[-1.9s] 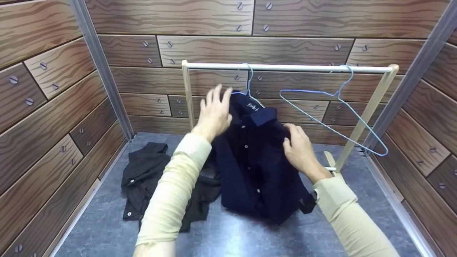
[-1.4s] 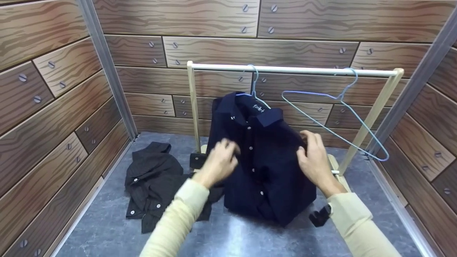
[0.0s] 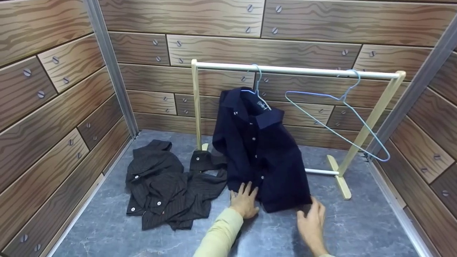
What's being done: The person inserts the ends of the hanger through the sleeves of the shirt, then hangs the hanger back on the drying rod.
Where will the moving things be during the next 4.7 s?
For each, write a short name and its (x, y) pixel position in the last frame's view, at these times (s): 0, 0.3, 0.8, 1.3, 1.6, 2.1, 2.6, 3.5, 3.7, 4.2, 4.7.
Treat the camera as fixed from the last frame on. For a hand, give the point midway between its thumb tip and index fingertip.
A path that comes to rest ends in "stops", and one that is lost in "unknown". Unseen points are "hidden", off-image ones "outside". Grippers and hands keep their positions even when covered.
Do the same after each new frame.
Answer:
dark gray striped shirt: (170, 188) (170, 188) (170, 188) (169, 186) (172, 191) (190, 205) (207, 214) (244, 230) (246, 230) (248, 234) (251, 231)
left hand: (263, 198) (256, 195) (213, 184) (198, 191) (200, 200) (221, 212) (238, 220) (247, 223) (246, 223) (254, 211) (246, 208)
right hand: (311, 205) (310, 213) (281, 216) (242, 214) (234, 210) (226, 214) (242, 222) (290, 220) (289, 219) (264, 231) (292, 211)

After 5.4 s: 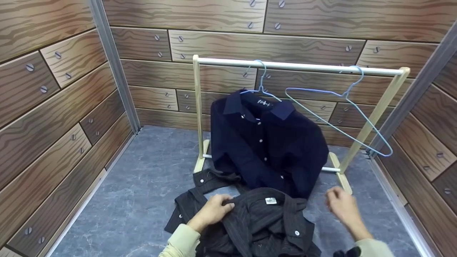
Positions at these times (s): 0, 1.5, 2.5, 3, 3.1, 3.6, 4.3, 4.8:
blue wire hanger: (343, 108) (342, 108) (350, 102) (363, 108) (364, 111) (360, 133) (334, 162) (313, 191)
left hand: (241, 205) (241, 210) (240, 199) (239, 191) (240, 191) (245, 190) (243, 187) (240, 183)
right hand: (330, 194) (372, 136) (372, 132) (382, 146) (383, 151) (387, 175) (377, 199) (365, 213)

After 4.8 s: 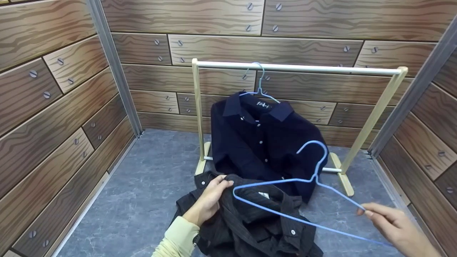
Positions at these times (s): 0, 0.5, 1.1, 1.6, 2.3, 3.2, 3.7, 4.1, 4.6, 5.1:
dark gray striped shirt: (248, 220) (248, 220) (250, 221) (250, 222) (250, 225) (249, 225) (248, 223) (248, 223) (252, 222) (258, 222)
blue wire hanger: (313, 192) (290, 203) (267, 203) (262, 202) (261, 205) (252, 199) (252, 193) (252, 193) (249, 192) (248, 192)
left hand: (240, 184) (247, 186) (257, 189) (254, 186) (248, 201) (249, 200) (250, 193) (251, 193) (247, 192) (244, 194)
right hand: (365, 213) (343, 217) (315, 215) (305, 214) (309, 212) (329, 195) (308, 203) (288, 212) (307, 198) (323, 187)

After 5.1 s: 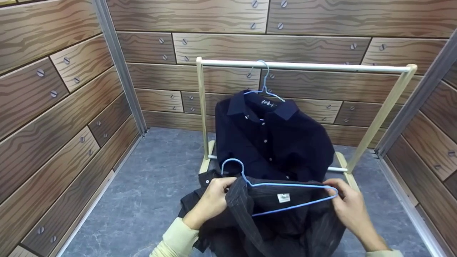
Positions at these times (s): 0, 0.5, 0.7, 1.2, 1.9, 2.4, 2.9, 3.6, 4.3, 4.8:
dark gray striped shirt: (263, 221) (266, 221) (265, 221) (263, 218) (259, 217) (258, 216) (278, 210) (273, 208) (281, 210) (285, 202)
blue wire hanger: (253, 191) (253, 193) (252, 195) (258, 191) (255, 185) (262, 179) (262, 170) (258, 165) (267, 167) (289, 157)
left hand: (249, 193) (249, 194) (248, 194) (251, 189) (249, 182) (259, 180) (262, 181) (255, 166) (265, 168) (248, 159)
right hand: (328, 187) (334, 182) (334, 180) (329, 175) (327, 172) (291, 183) (262, 193) (300, 166) (319, 183) (340, 178)

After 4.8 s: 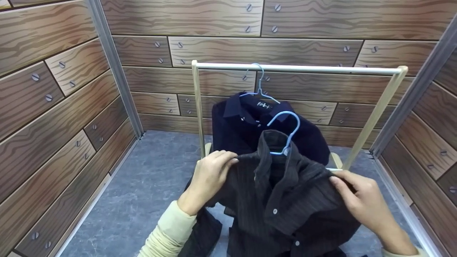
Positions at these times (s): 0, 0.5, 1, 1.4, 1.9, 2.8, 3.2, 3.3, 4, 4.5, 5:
dark gray striped shirt: (280, 203) (283, 203) (280, 199) (289, 200) (299, 197) hidden hidden hidden (353, 169) (338, 169) (324, 168)
blue wire hanger: (283, 158) (283, 159) (279, 151) (292, 152) (305, 147) hidden hidden hidden (369, 103) (338, 101) (311, 103)
left hand: (244, 161) (243, 159) (240, 154) (251, 154) (261, 148) (250, 106) (243, 94) (243, 91) (239, 81) stops
right hand: (334, 178) (345, 172) (345, 178) (351, 180) (363, 176) unknown

